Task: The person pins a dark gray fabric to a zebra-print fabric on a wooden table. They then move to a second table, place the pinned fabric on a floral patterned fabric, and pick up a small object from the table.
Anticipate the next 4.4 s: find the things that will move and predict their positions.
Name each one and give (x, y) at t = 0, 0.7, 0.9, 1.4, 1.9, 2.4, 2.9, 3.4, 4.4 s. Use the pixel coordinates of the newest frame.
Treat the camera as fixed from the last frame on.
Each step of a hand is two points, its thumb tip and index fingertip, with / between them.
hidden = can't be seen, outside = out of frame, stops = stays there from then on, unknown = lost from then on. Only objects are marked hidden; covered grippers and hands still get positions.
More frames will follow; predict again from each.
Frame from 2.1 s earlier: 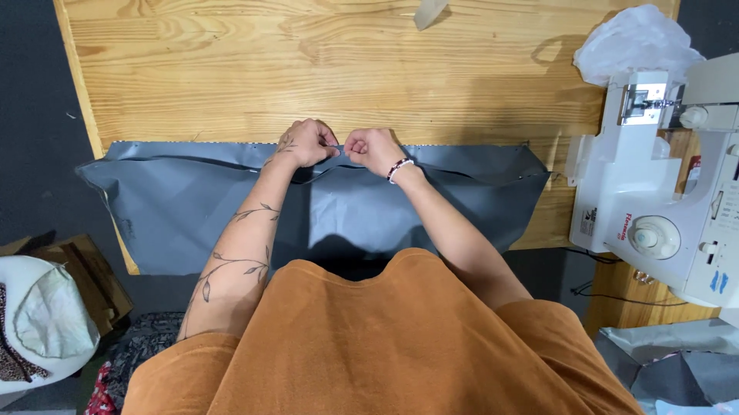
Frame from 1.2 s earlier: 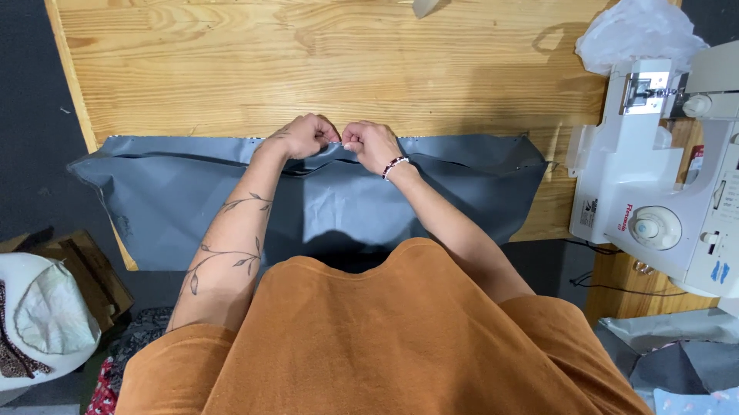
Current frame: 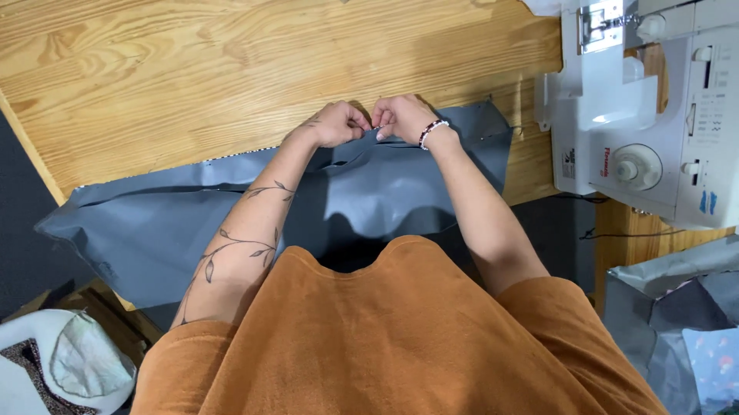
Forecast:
dark gray fabric with zebra-print backing: (289, 207) (301, 197) stops
right hand: (379, 140)/(379, 127) (380, 135)/(386, 130) (390, 132)/(394, 128) (393, 132)/(390, 127) (389, 130)/(389, 127) (390, 132)/(391, 129) (395, 131)/(394, 127) (386, 130)/(383, 127) (378, 138)/(392, 116)

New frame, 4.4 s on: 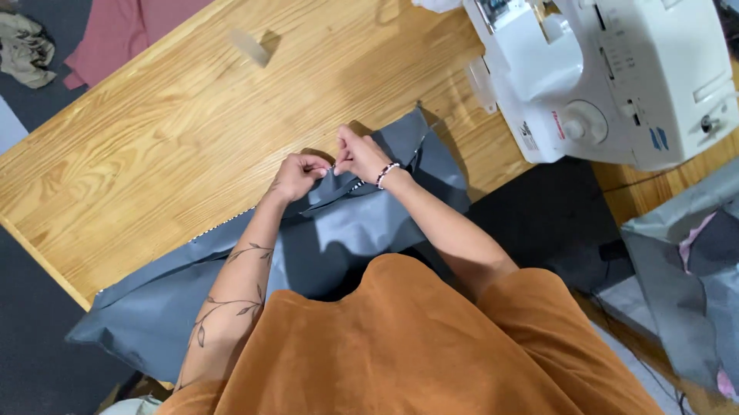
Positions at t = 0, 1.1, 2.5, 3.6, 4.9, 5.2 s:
dark gray fabric with zebra-print backing: (283, 248) (259, 282) (259, 282) (277, 275) (249, 361) (272, 289)
small translucent pin box: (248, 47) (248, 47) (301, 50) (456, 48) stops
left hand: (330, 172)/(332, 166) (244, 242)/(247, 236) (282, 290)/(285, 284) (186, 346)/(158, 366) outside (123, 177)/outside
right hand: (334, 173)/(338, 150) (349, 166)/(352, 162) (308, 60)/(299, 33) (450, 195)/(472, 180) (443, 318)/(440, 299) (404, 355)/(405, 326)

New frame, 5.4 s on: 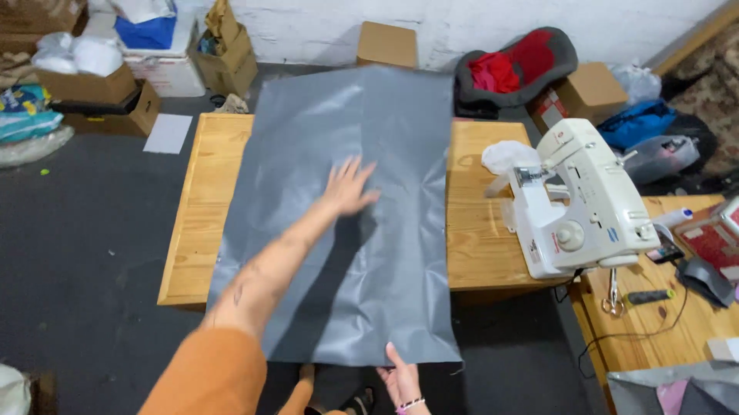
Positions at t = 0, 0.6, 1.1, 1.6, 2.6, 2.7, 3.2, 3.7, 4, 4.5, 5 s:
dark gray fabric with zebra-print backing: (344, 219) (335, 204) (321, 204) (409, 228) stops
left hand: (377, 194)/(372, 164) (334, 258)/(325, 232) (354, 284)/(351, 261) (390, 342)/(391, 324) (545, 386)/(550, 387) (574, 393)/(579, 393) outside outside outside outside outside
right hand: (389, 345)/(395, 338) (402, 313)/(408, 318) (380, 329)/(383, 341) (417, 383)/(420, 372) outside outside outside outside outside outside outside

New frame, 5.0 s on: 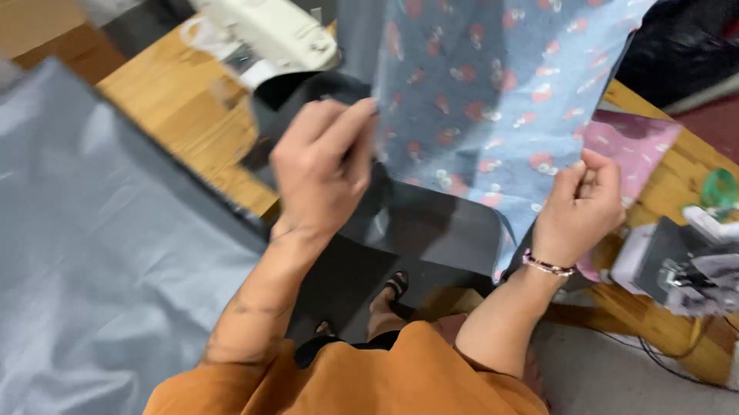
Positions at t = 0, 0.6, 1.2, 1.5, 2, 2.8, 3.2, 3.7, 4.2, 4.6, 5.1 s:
blue patterned fabric with gray border: (485, 98) (48, 199) (101, 274) stops
small translucent pin box: (220, 92) (220, 92) (220, 92) (220, 92) (220, 92) (225, 103) (260, 139) (416, 153) (397, 155) (356, 142) (391, 118)
long translucent plastic lid: (258, 112) (258, 112) (258, 112) (258, 112) (258, 112) (254, 122) (302, 150) (444, 156) (386, 123) (354, 101) (371, 88)
left hand: (368, 117)/(373, 107) outside (179, 279)/(148, 269) (281, 198)/(271, 190) (290, 156)/(280, 147) (236, 100)/(224, 90) (268, 134)/(257, 128) (423, 156)/(418, 145) (406, 157)/(401, 147) (365, 143)/(361, 132) (400, 124)/(399, 113)
right hand: (582, 168)/(576, 162) (182, 199)/(177, 199) (250, 218)/(246, 214) (319, 180)/(313, 177) (335, 172)/(330, 171) (264, 137)/(256, 127) (311, 157)/(299, 140) (452, 152)/(449, 151) (386, 133)/(393, 136) (356, 110)/(364, 113) (390, 119)/(390, 109)

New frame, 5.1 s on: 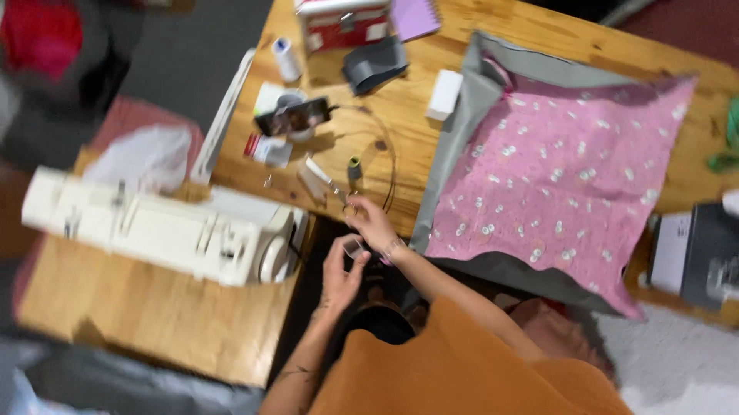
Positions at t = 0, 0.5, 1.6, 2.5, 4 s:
small translucent pin box: (353, 248) (537, 277) outside hidden hidden
stool with pink ruffled cushion: (554, 334) (554, 334) (554, 334) (554, 334) (527, 346)
left hand: (367, 251)/(360, 237) (538, 288)/(559, 264) (650, 270)/(656, 271) (606, 286)/(614, 292) (517, 325)/(513, 328)
right hand: (350, 216)/(346, 200) (516, 280)/(535, 266) outside (670, 345)/(669, 342) (544, 352)/(571, 374)

